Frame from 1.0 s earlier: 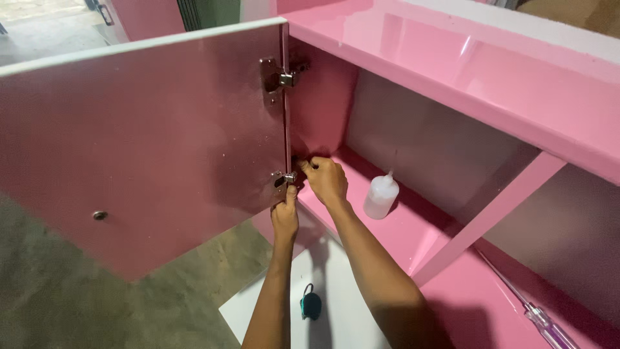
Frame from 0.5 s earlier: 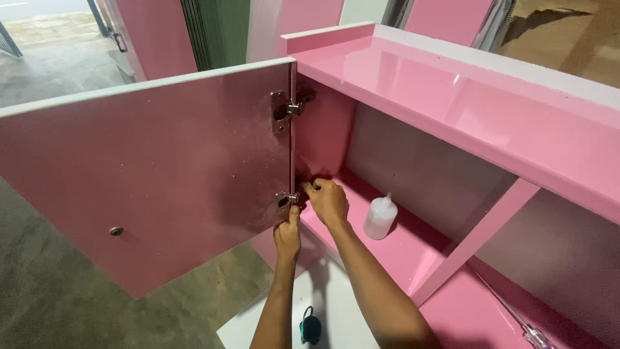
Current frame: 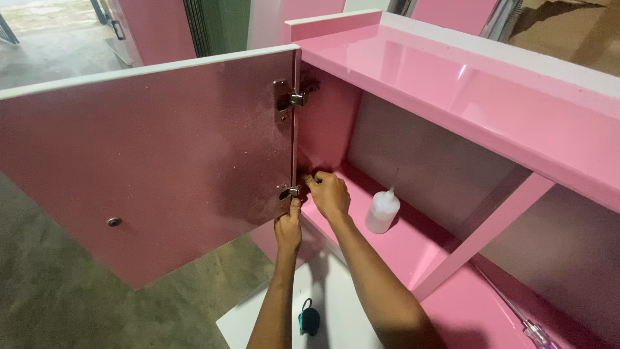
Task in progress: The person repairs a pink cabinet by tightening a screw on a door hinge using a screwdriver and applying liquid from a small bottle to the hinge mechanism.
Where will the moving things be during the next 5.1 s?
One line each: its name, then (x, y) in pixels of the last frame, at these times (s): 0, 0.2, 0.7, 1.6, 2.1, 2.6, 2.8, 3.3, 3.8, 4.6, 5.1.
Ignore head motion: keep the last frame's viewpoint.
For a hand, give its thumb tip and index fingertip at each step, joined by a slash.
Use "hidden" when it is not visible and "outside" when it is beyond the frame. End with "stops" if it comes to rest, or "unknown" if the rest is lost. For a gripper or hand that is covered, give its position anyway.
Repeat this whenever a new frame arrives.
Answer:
pink cabinet door: (165, 158) (165, 157) (167, 157) (186, 199) (177, 166) (180, 169) (178, 168) (180, 166) stops
left hand: (297, 192)/(299, 211) (296, 192)/(299, 213) (296, 196)/(296, 218) (296, 201)/(302, 220) (297, 198)/(295, 197) (295, 192)/(298, 197) (297, 195)/(298, 204) (297, 191)/(297, 202) (295, 197)/(297, 205) (299, 195)/(299, 205) (300, 195)/(301, 213)

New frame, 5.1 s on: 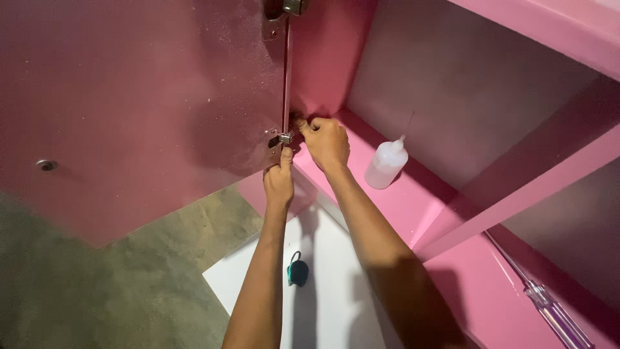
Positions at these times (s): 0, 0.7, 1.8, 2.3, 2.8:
pink cabinet door: (143, 102) (138, 100) (130, 98) (152, 91) (182, 93)
left hand: (289, 146)/(290, 167) (287, 140)/(289, 163) (45, 229)/(54, 236) outside/(40, 133) (79, 156)/(69, 155)
right hand: (294, 118)/(310, 140) (296, 118)/(311, 139) (319, 110)/(314, 135) (338, 196)/(338, 191) (361, 159)/(388, 156)

